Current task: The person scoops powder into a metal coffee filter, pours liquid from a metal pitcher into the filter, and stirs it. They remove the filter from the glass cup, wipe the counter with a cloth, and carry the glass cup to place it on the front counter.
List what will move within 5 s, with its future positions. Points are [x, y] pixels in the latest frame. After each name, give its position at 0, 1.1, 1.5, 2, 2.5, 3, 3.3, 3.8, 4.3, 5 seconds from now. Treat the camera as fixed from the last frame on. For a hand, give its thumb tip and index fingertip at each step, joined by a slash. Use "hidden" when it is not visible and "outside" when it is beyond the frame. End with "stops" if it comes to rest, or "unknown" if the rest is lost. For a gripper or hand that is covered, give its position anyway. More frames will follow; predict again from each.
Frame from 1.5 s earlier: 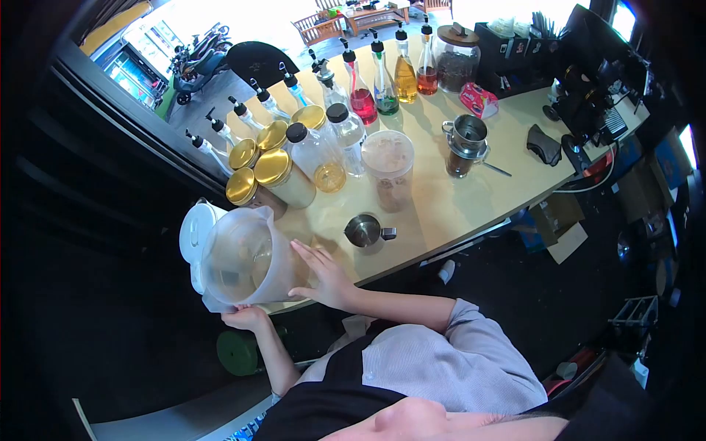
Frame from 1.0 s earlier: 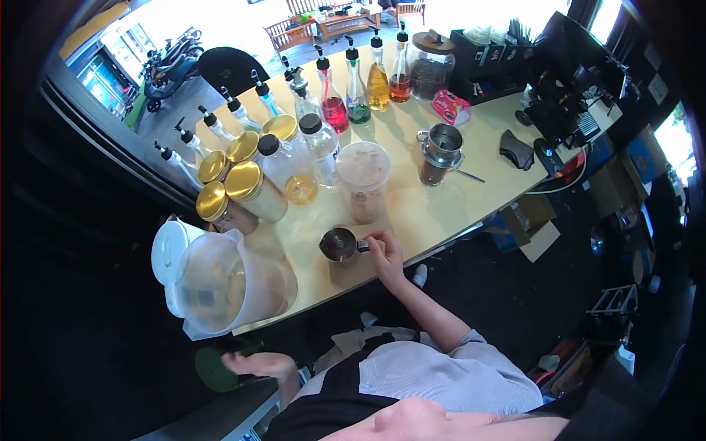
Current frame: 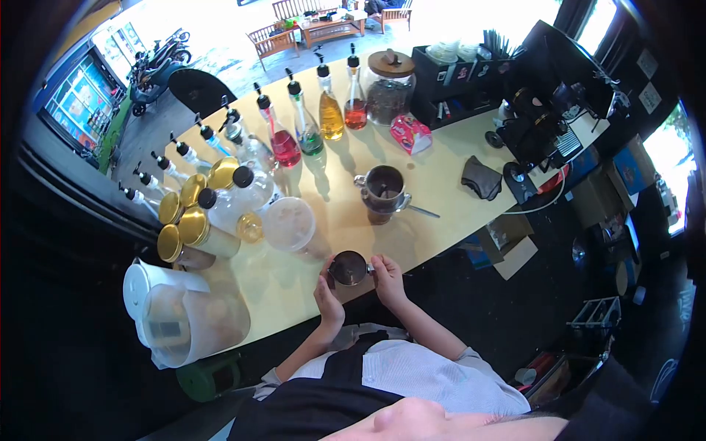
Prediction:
small metal pitcher: [349, 269] [445, 164] [441, 163] [438, 169] stops
metal coffee filter: [384, 187] [384, 187] [384, 187] [384, 187] [388, 172] [382, 176] [391, 169] [445, 150] stops
left hand: [316, 276]/[330, 258] [364, 203]/[364, 197] [367, 199]/[363, 193] [375, 198]/[368, 190] [370, 195]/[362, 187] [368, 194]/[364, 184] [370, 198]/[365, 189] [354, 205]/[367, 201] [355, 208]/[365, 201] [394, 211]/[379, 199]
right hand: [373, 257]/[372, 268] [467, 161]/[465, 165] [462, 162]/[458, 165] [392, 204]/[396, 152] [394, 190]/[403, 129] [393, 194]/[394, 133] [398, 189]/[406, 129] [440, 159]/[461, 128] [447, 160]/[468, 128] [421, 208]/[422, 206]

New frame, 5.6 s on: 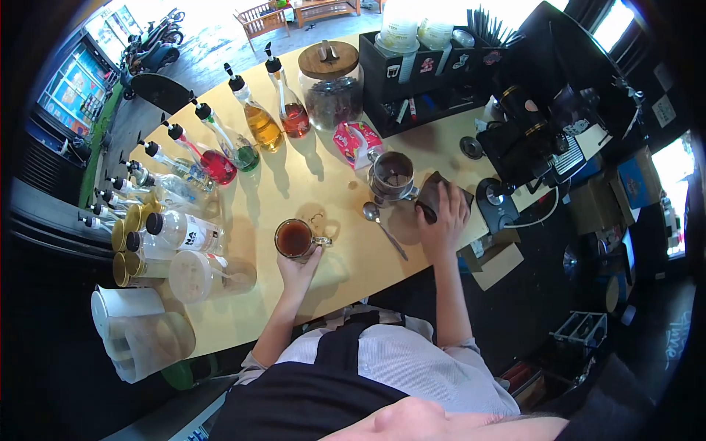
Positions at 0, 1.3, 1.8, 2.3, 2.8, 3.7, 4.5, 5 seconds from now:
glass cup of coffee: [295, 239] [278, 267] [278, 268] [280, 267] [276, 277] [280, 268] [319, 282] [318, 320]
dark brown cloth: [443, 198] [342, 216] [326, 199] [323, 209] [325, 243] [415, 256] [426, 227] [426, 227]
left hand: [314, 248]/[302, 234] [299, 277]/[283, 260] [300, 277]/[283, 260] [302, 275]/[280, 259] [298, 284]/[277, 265] [307, 279]/[290, 262] [342, 296]/[329, 276] [335, 338]/[325, 311]
right hand: [425, 209]/[439, 190] [327, 222]/[347, 201] [313, 211]/[315, 193] [318, 232]/[311, 200] [338, 273]/[311, 252] [432, 246]/[422, 241] [340, 312]/[344, 308] [330, 348]/[330, 354]

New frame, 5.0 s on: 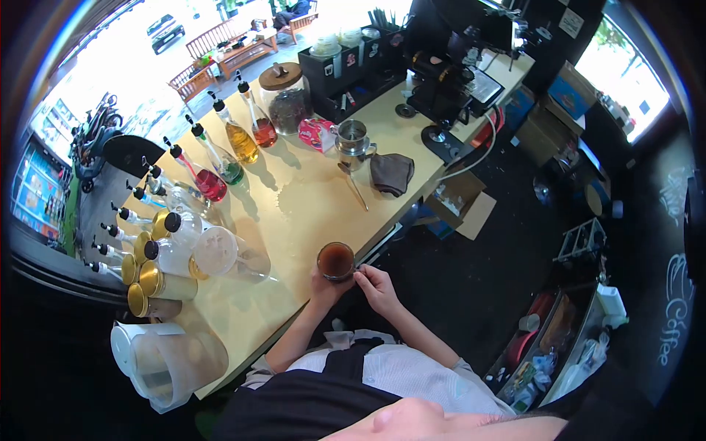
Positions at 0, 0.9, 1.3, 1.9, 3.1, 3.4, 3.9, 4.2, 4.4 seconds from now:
glass cup of coffee: [335, 261] [503, 282] [548, 280] [583, 241] [603, 173] [594, 156] [572, 122] [559, 104] [551, 94]
left hand: [356, 278]/[338, 258] [501, 298]/[499, 274] [545, 297]/[544, 275] [582, 255]/[582, 237] [605, 182]/[601, 171] [597, 164]/[592, 155] [576, 129]/[569, 121] [562, 110]/[555, 103] [554, 101]/[546, 94]
right hand: [354, 274]/[357, 284] [520, 297]/[516, 308] [560, 294]/[553, 303] [589, 253]/[585, 259] [609, 178]/[609, 185] [600, 161]/[599, 166] [578, 126]/[580, 132] [565, 106]/[567, 111] [559, 95]/[560, 99]

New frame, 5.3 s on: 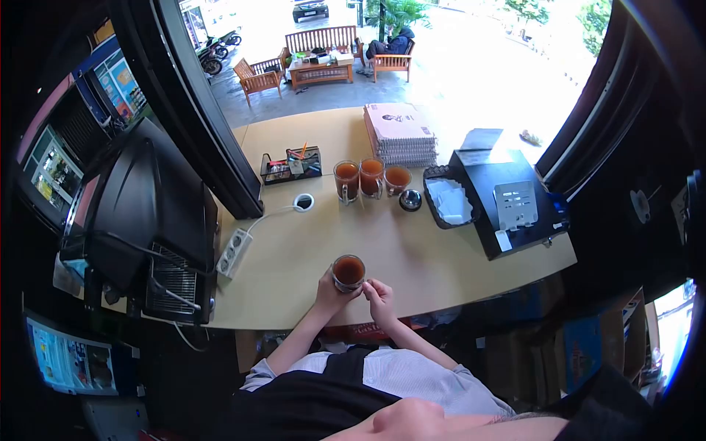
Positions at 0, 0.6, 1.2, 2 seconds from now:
glass cup of coffee: [349, 272] [328, 229] [323, 194] [321, 178]
left hand: [362, 287]/[347, 266] [337, 251]/[327, 224] [318, 226]/[312, 208] [315, 210]/[315, 198]
right hand: [365, 281]/[366, 295] [338, 239]/[336, 250] [332, 207]/[329, 216] [326, 191]/[321, 196]

